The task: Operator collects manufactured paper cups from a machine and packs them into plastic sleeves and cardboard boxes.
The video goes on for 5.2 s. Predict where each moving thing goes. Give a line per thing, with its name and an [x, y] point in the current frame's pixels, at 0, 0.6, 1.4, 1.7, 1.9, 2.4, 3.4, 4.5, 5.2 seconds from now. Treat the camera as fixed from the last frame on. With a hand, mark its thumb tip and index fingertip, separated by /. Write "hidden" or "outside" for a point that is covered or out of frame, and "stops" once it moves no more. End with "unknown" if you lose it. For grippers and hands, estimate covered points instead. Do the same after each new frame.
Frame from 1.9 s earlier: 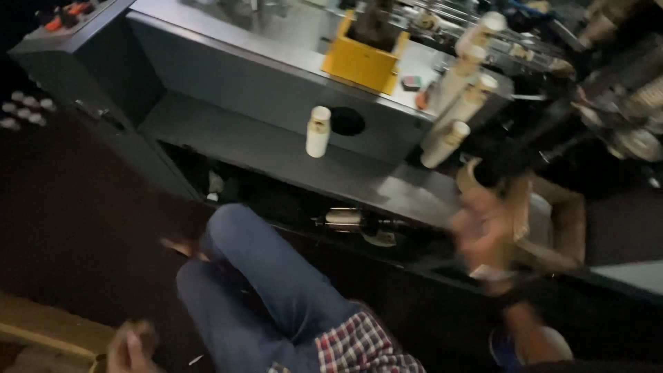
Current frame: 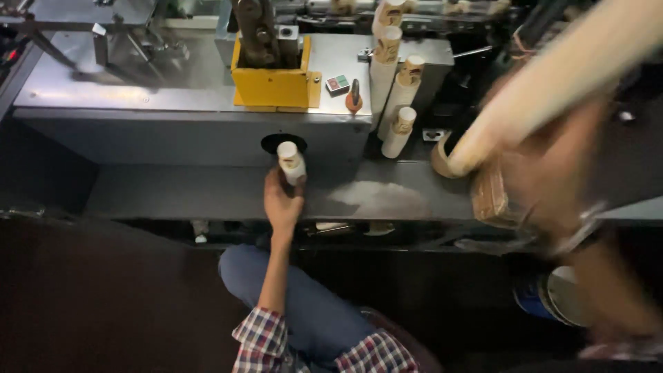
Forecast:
short stack of paper cups: [291, 163] [291, 167] [291, 167] [279, 168] [271, 170] [254, 167] stops
long stack of paper cups: hidden [320, 242] [334, 146] [316, 141] [321, 146] [317, 146] [355, 167] [374, 182] hidden
medium stack of paper cups: [399, 132] [399, 132] [399, 132] [399, 132] [399, 132] [399, 132] [399, 132] [399, 132] [383, 158]
left hand: [300, 178]/[283, 166] [252, 227]/[245, 209] [303, 195]/[275, 179] [284, 177]/[260, 165] [283, 187]/[258, 179] [311, 182]/[285, 178] [302, 194]/[285, 186] [321, 188]/[296, 181] [343, 192]/[322, 173]

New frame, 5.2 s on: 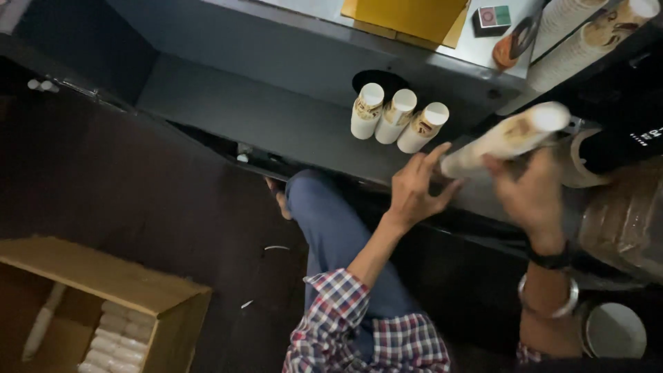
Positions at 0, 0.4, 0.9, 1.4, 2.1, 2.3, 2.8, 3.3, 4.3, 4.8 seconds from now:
medium stack of paper cups: [504, 140] [485, 144] [495, 163] hidden hidden hidden hidden hidden hidden hidden
tall stack of paper cups: [580, 54] [580, 54] [580, 54] [585, 51] [512, 117] [517, 124] [520, 131] [529, 168] [502, 130] [518, 151]
short stack of paper cups: hidden hidden [443, 153] [365, 139] stops
short stack of paper cups: hidden hidden hidden hidden hidden hidden [444, 145] [407, 158] [394, 148] [394, 148]
left hand: [455, 174]/[440, 143] [454, 165]/[429, 148] [444, 170]/[414, 152] [383, 156]/[352, 147] [459, 167]/[435, 143] [456, 161]/[431, 140] [453, 161]/[421, 144] [426, 175]/[397, 161] [452, 160]/[431, 143] [443, 177]/[432, 163]
right hand: [493, 152]/[521, 130] [449, 159]/[477, 128] [468, 175]/[499, 157] [596, 47]/outside [448, 161]/[469, 140] [450, 152]/[480, 123] [470, 145]/[523, 113] [492, 175]/[534, 160] [469, 147]/[519, 115] [497, 151]/[539, 133]

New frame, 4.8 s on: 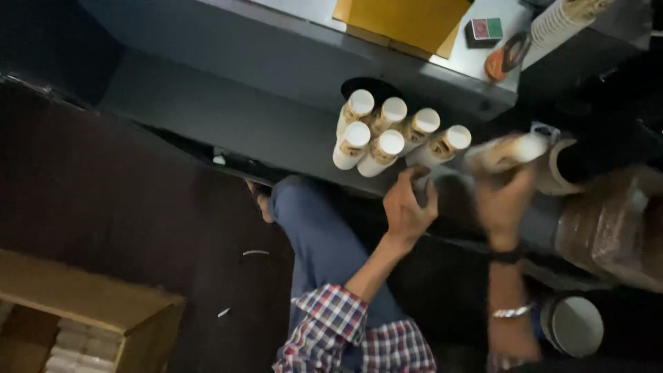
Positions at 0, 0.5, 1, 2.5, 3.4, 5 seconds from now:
tall stack of paper cups: [559, 26] [559, 26] [564, 31] [532, 161] [490, 186] [585, 131]
short stack of paper cups: hidden hidden hidden [451, 171] [394, 154] [394, 154]
left hand: [431, 180]/[420, 166] [431, 176]/[424, 160] [431, 180]/[429, 169] [464, 184]/[440, 163] [408, 195]/[387, 183] [419, 191]/[395, 178]
right hand: [484, 153]/[525, 135] outside [612, 4]/outside [485, 172]/[532, 140] [475, 197]/[525, 174] [531, 153]/[592, 130]

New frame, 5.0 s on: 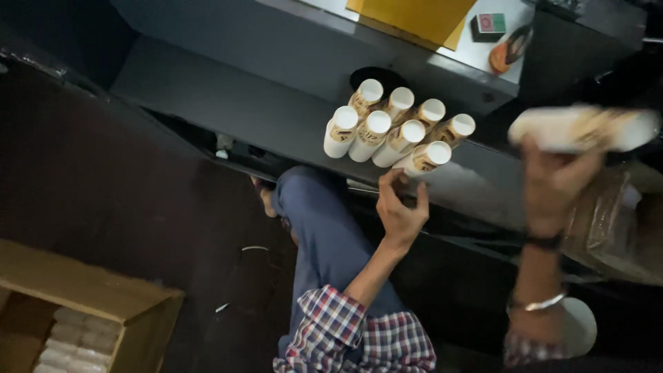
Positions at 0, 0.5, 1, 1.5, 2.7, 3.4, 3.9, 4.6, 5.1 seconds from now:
short stack of paper cups: hidden hidden hidden [463, 180] [443, 180] stops
bunch of clear plastic sleeves: hidden hidden hidden hidden hidden outside [323, 257] [287, 253] [330, 280]
left hand: [423, 184]/[400, 170] [415, 184]/[401, 172] [423, 193]/[411, 184] [452, 206]/[439, 178] [438, 216]/[425, 194] [447, 222]/[441, 208] [305, 235]/[309, 227] [294, 252]/[301, 254] [343, 274]/[347, 271]

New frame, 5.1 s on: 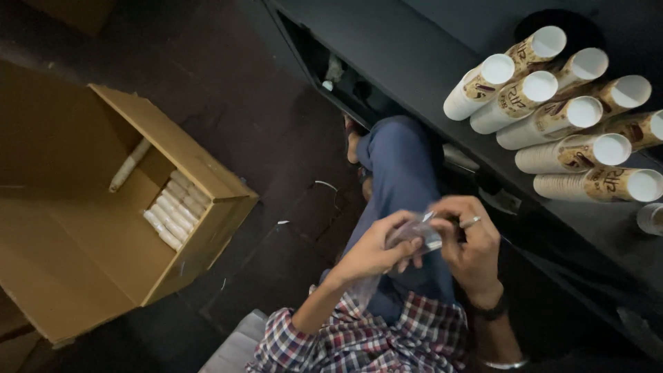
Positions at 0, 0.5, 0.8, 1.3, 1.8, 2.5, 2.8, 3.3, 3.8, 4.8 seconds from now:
short stack of paper cups: [598, 185] [598, 185] [598, 185] [598, 185] [598, 185] [403, 288] [409, 253] [86, 180] [139, 202] [139, 202]
bunch of clear plastic sleeves: [406, 238] [416, 246] [372, 232] [433, 244] [558, 177] [407, 231] [380, 223] [218, 277] [421, 237] [411, 229]
clear plastic sleeve: hidden [504, 267] [409, 228] [396, 280] [552, 249] [403, 285] [416, 248] [95, 177] [139, 202] [139, 202]
left hand: [421, 239]/[426, 238] [429, 251]/[424, 226] [451, 226]/[453, 218] [438, 249]/[439, 249] [615, 209]/[621, 209] [421, 253]/[422, 239] [395, 245]/[400, 235] [205, 245]/[210, 227] [411, 266]/[409, 225] [434, 236]/[438, 242]
right hand: [436, 211]/[439, 210] [528, 223]/[523, 221] [467, 219]/[458, 206] [437, 262]/[431, 258] [644, 203]/[652, 195] [432, 254]/[423, 251] [426, 231]/[416, 210] [432, 213]/[419, 203] [431, 232]/[439, 237] [463, 234]/[454, 219]

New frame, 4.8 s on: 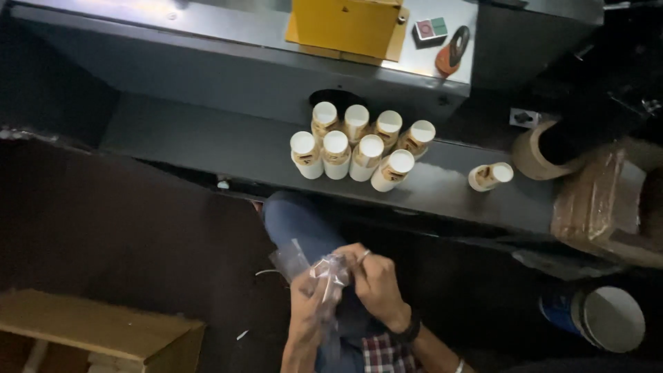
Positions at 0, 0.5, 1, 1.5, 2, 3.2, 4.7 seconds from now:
short stack of paper cups: [392, 170] [392, 170] [392, 170] [335, 307] [331, 337] outside outside
bunch of clear plastic sleeves: [309, 278] [347, 304] [348, 176] [346, 219] [289, 293] [318, 293] hidden
clear plastic sleeve: hidden [330, 331] [338, 235] [309, 308] [329, 333] outside outside
left hand: [329, 273]/[340, 275] [346, 296]/[348, 302] [389, 179]/[394, 177] [365, 235]/[368, 238] [314, 309]/[312, 296] [312, 294]/[331, 303] [405, 162]/[410, 156]
right hand: [346, 260]/[335, 251] [350, 307]/[352, 311] [413, 168]/[420, 161] [386, 266]/[369, 279] [316, 283]/[312, 266] [339, 277]/[339, 283] [418, 153]/[425, 130]

